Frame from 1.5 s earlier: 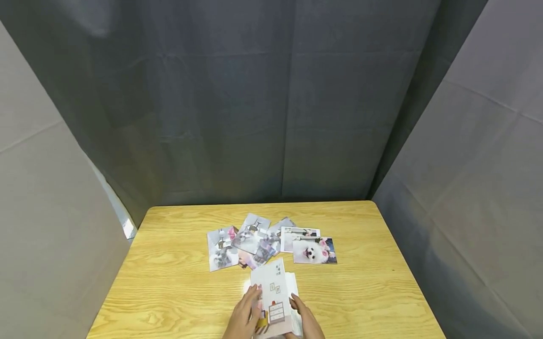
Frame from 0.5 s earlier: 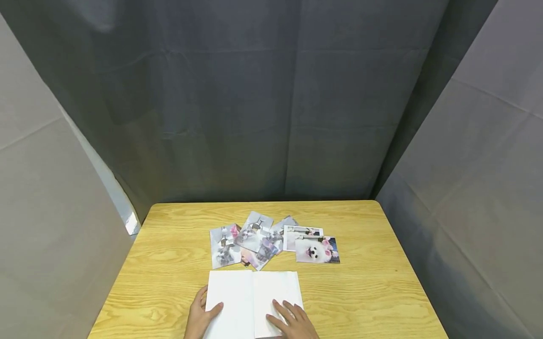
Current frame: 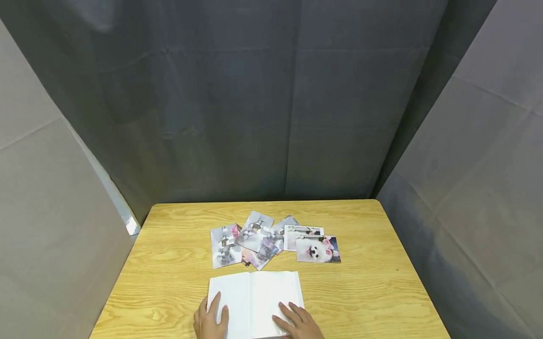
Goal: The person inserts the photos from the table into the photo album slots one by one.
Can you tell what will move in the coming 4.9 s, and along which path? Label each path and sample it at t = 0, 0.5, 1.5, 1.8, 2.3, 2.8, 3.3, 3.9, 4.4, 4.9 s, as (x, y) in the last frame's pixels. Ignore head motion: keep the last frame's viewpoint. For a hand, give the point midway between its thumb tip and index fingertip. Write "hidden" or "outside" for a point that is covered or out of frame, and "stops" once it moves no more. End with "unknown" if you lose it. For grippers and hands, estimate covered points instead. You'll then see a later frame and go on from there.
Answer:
gray kitten photo with pink corner: (226, 247) (226, 247) (224, 249) (221, 251) (224, 250) (260, 274) (266, 287) (277, 260) (273, 242) (273, 249)
left hand: (224, 298) (226, 293) (219, 264) (212, 263) (217, 267) (247, 287) (254, 279) (264, 287) (275, 292) (274, 291)
right hand: (277, 324) (277, 329) (277, 330) (277, 329) (277, 317) (276, 279) (282, 287) (293, 252) (290, 232) (288, 236)

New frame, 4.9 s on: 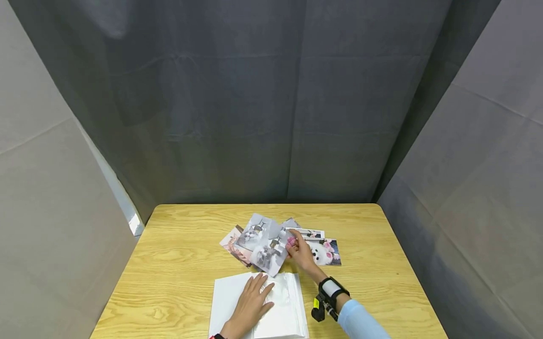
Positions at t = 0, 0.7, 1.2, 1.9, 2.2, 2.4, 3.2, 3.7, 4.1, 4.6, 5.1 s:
gray kitten photo with pink corner: (275, 250) (275, 254) (274, 261) (272, 277) (274, 285) (276, 296) hidden hidden hidden hidden hidden
left hand: (275, 292) (275, 292) (275, 292) (262, 295) (264, 294) (265, 292) (257, 277) (239, 280) (229, 282) (235, 285) (241, 260)
right hand: (289, 237) (289, 238) (284, 242) (279, 251) (281, 257) (282, 264) (271, 272) (250, 305) (270, 292) (283, 293) (283, 293)

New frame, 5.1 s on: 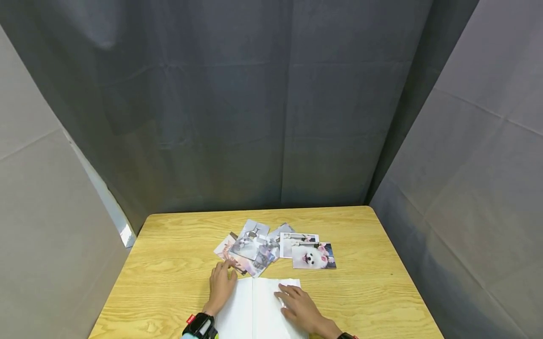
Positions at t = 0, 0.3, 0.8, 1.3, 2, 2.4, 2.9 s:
gray and white kitten photo: (249, 240) (249, 240) (249, 240) (251, 239) (247, 241) (252, 247) (262, 266)
left hand: (236, 266) (237, 251) (239, 251) (239, 251) (238, 247) (239, 261) (251, 281)
right hand: (280, 299) (280, 299) (280, 300) (279, 300) (280, 297) (276, 282) (278, 272)

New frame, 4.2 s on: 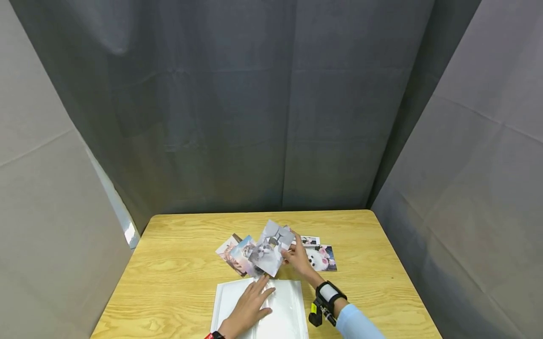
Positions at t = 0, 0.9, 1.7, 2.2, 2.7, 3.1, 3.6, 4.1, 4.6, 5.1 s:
gray and white kitten photo: hidden (275, 259) (275, 261) (273, 275) (272, 292) (275, 305) (275, 308) hidden hidden hidden

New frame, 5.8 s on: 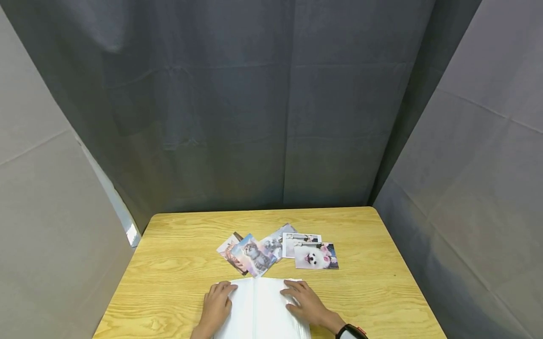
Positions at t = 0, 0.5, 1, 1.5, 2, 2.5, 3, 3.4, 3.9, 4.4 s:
pastel blue and pink fluffy cat photo: (254, 255) (254, 255) (254, 255) (253, 255) (253, 254) (253, 252) (249, 256) (260, 272) (262, 277) (265, 277)
left hand: (236, 290) (243, 260) (246, 253) (246, 253) (242, 247) (240, 245) (238, 257) (247, 266) (249, 267) (254, 273)
right hand: (285, 297) (285, 297) (285, 297) (285, 297) (285, 297) (285, 297) (282, 284) (275, 267) (276, 278) (279, 273)

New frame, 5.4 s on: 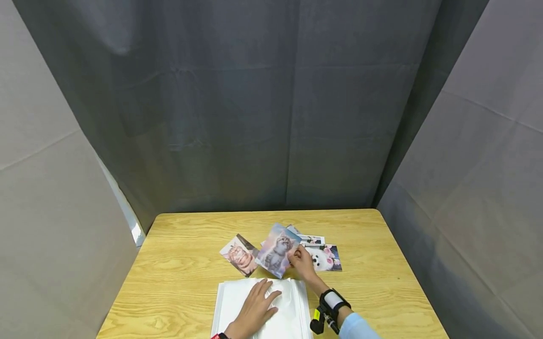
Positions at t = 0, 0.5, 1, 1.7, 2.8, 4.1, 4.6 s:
pastel blue and pink fluffy cat photo: (278, 250) (284, 250) (282, 258) (280, 261) (276, 284) (277, 309) (267, 303)
left hand: (281, 299) (280, 299) (280, 299) (279, 297) (278, 293) (278, 293) (269, 281)
right hand: (293, 255) (296, 254) (296, 254) (295, 248) (281, 257) (281, 271) (274, 269)

